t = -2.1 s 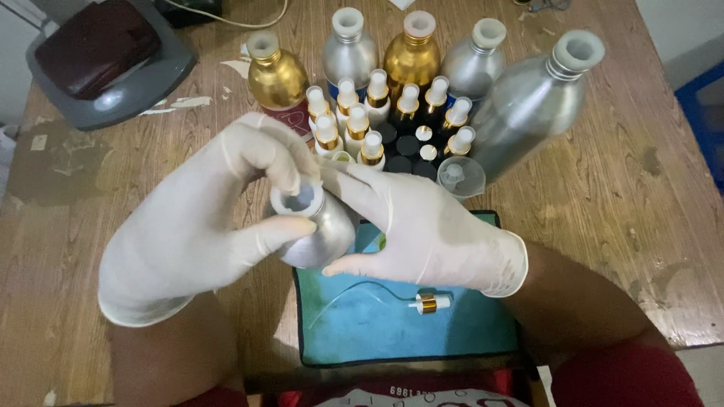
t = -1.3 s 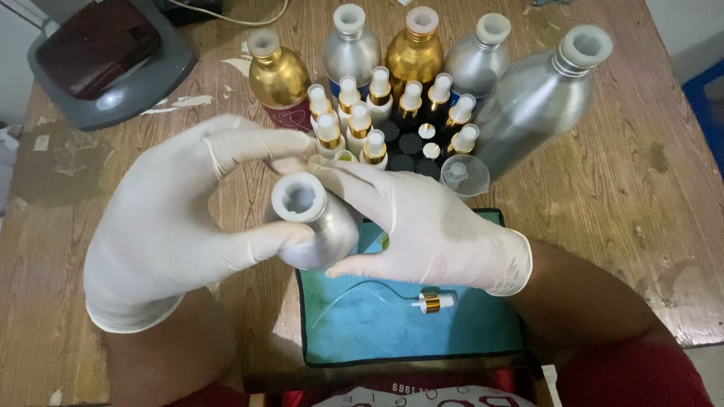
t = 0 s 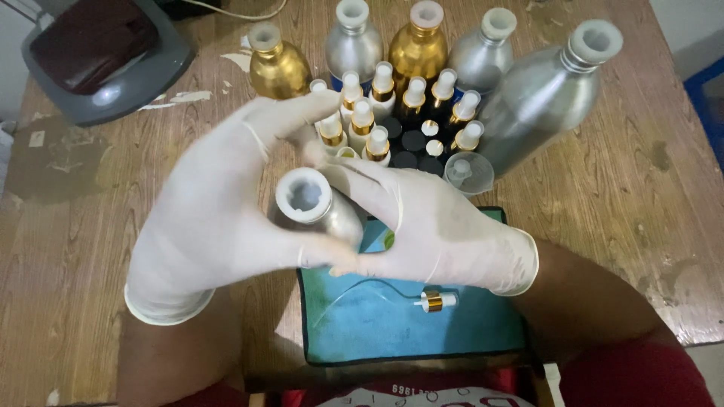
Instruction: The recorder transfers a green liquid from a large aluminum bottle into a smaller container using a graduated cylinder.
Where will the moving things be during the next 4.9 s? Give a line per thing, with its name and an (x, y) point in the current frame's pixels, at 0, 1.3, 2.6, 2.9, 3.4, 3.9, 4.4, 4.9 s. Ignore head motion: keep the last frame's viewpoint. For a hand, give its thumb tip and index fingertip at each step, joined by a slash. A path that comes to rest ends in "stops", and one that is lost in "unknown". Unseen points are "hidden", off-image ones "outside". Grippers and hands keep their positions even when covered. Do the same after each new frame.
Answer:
large aluminum bottle: (322, 230) (322, 233) (323, 226) (322, 221) (318, 221) (322, 222) (341, 226) (354, 232)
white plastic bottle cap: (303, 194) (318, 194) (501, 247) (477, 236) (478, 233) (478, 233) (478, 233) hidden
left hand: (348, 255)/(329, 100) (319, 225)/(334, 150) (307, 268)/(265, 132) (321, 275)/(277, 152) (332, 288)/(285, 159) (347, 280)/(303, 169) (363, 279)/(323, 172) (370, 281)/(360, 175)
right hand: (336, 285)/(314, 160) (341, 288)/(319, 156) (499, 260)/(507, 256) (468, 245)/(475, 232) (456, 258)/(446, 211) (442, 243)/(441, 218) (450, 240)/(454, 216) (451, 244)/(452, 220)

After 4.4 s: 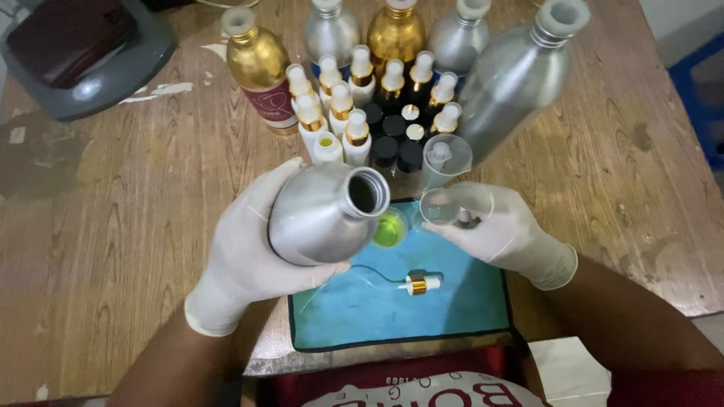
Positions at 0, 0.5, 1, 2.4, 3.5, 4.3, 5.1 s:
left hand: (341, 269)/(296, 163) (347, 271)/(333, 165) (353, 268)/(350, 169) (348, 261)/(353, 168) (334, 256)/(358, 162) (335, 257)/(357, 163) (341, 260)/(352, 166)

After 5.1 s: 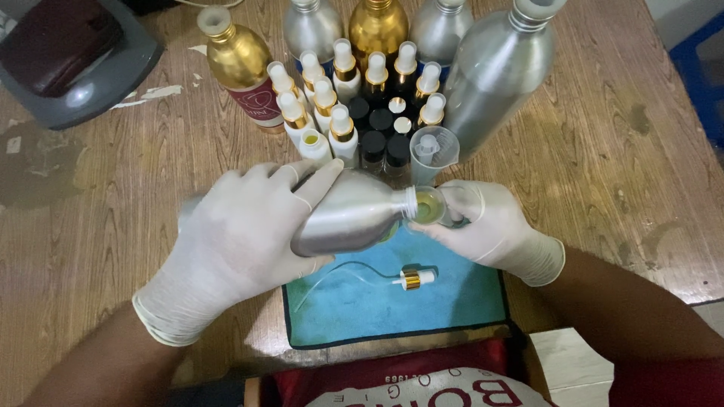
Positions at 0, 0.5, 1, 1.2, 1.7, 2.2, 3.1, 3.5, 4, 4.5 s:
large aluminum bottle: (296, 215) (311, 212) (301, 215) (291, 210) (290, 213) (288, 213) (286, 213) (283, 233) stops
white plastic bottle cap: hidden hidden hidden hidden hidden (443, 216) (359, 216) (248, 203) (239, 190) (245, 196)
small clear measuring cup: (425, 206) (414, 208) (385, 218) (384, 218) (408, 214) (416, 204) hidden hidden hidden hidden
left hand: (325, 259)/(332, 162) (340, 260)/(305, 153) (328, 271)/(271, 161) (321, 265)/(271, 162) (317, 272)/(281, 168) (317, 270)/(288, 170) (315, 267)/(292, 168) (319, 277)/(302, 196) (313, 276)/(298, 187) (312, 275)/(293, 173)
right hand: (415, 231)/(421, 205) (417, 230)/(414, 204) (416, 227)/(407, 200) (418, 229)/(403, 203) (413, 230)/(405, 202) (413, 227)/(408, 201) (373, 248)/(353, 212) (274, 230)/(249, 213) (278, 212)/(229, 179) (268, 218)/(244, 181)

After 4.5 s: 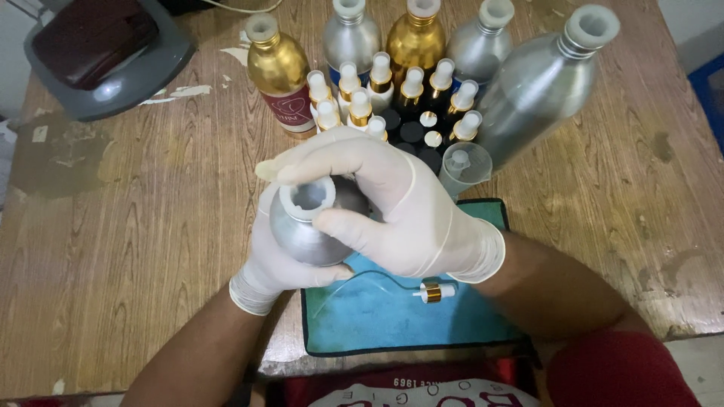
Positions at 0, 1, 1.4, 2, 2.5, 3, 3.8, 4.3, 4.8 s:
left hand: (344, 278)/(331, 176) (340, 282)/(330, 188) (339, 283)/(337, 195) (339, 283)/(338, 195) (341, 281)/(326, 178) (342, 283)/(335, 191) (341, 282)/(340, 183) (341, 281)/(334, 182) (342, 282)/(339, 167)
right hand: (320, 220)/(302, 183) (318, 228)/(311, 174) (327, 211)/(296, 182) (332, 206)/(300, 177) (314, 236)/(308, 155) (311, 237)/(283, 156) (312, 240)/(289, 126) (321, 238)/(300, 131) (310, 229)/(298, 124)

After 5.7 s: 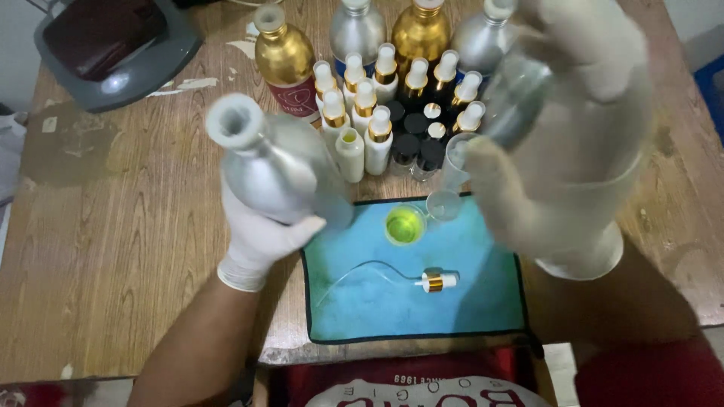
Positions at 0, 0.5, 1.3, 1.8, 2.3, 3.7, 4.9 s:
large aluminum bottle: (285, 172) (269, 124) (276, 124) stops
white plastic bottle cap: (234, 120) (222, 54) (231, 50) stops
large aluminum bottle: (518, 96) (518, 96) (518, 96) (518, 96) (535, 89) (552, 233) (569, 233)
white plastic bottle cap: (588, 18) (588, 18) (588, 18) (588, 18) (588, 18) hidden (621, 185)
left hand: (325, 226)/(266, 132) (312, 153)/(226, 103) (301, 158)/(186, 100) (387, 248)/(392, 222) (394, 257)/(401, 234) (589, 200)/(661, 146) (594, 202)/(675, 159)
right hand: (471, 152)/(543, 11) (538, 123)/(640, 50) (549, 146)/(541, 124) (485, 170)/(484, 153) (504, 141)/(591, 64) (513, 255)/(525, 194) (513, 258)/(527, 185)

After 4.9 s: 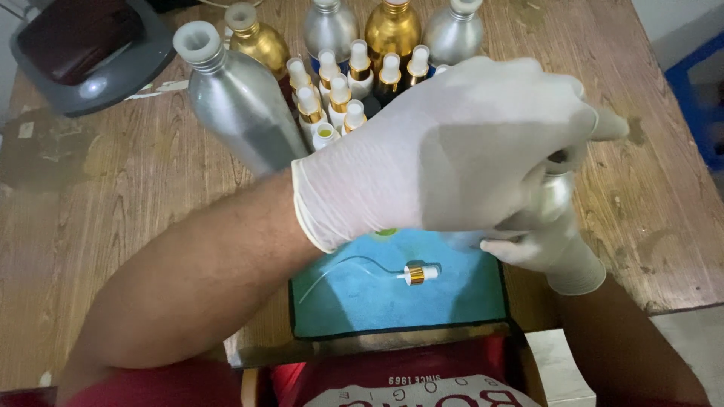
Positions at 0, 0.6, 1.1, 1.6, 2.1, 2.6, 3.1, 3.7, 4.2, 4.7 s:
large aluminum bottle: (529, 209) (529, 206) (526, 208) (525, 211) (524, 211) (510, 207) (502, 204) (503, 203) (500, 202) (512, 203)
white plastic bottle cap: (560, 153) (554, 152) (561, 146) (498, 169) (352, 216) (352, 213) (353, 211) (354, 213) (353, 214) (375, 193)
left hand: (543, 174)/(610, 127) (569, 213)/(626, 77) (495, 134)/(551, 98) (511, 191)/(539, 140) (353, 237)/(348, 201) (355, 233)/(348, 200) (355, 231)/(348, 199) (354, 232)/(349, 200) (355, 233)/(349, 199) (374, 219)/(372, 173)
right hand: (485, 240)/(494, 168) (476, 248)/(473, 185) (480, 244)/(476, 199) (474, 248)/(508, 166) (519, 269)/(532, 166) (520, 258)/(516, 177) (513, 254)/(505, 168) (512, 254)/(510, 166) (506, 250)/(495, 162) (506, 264)/(507, 157)

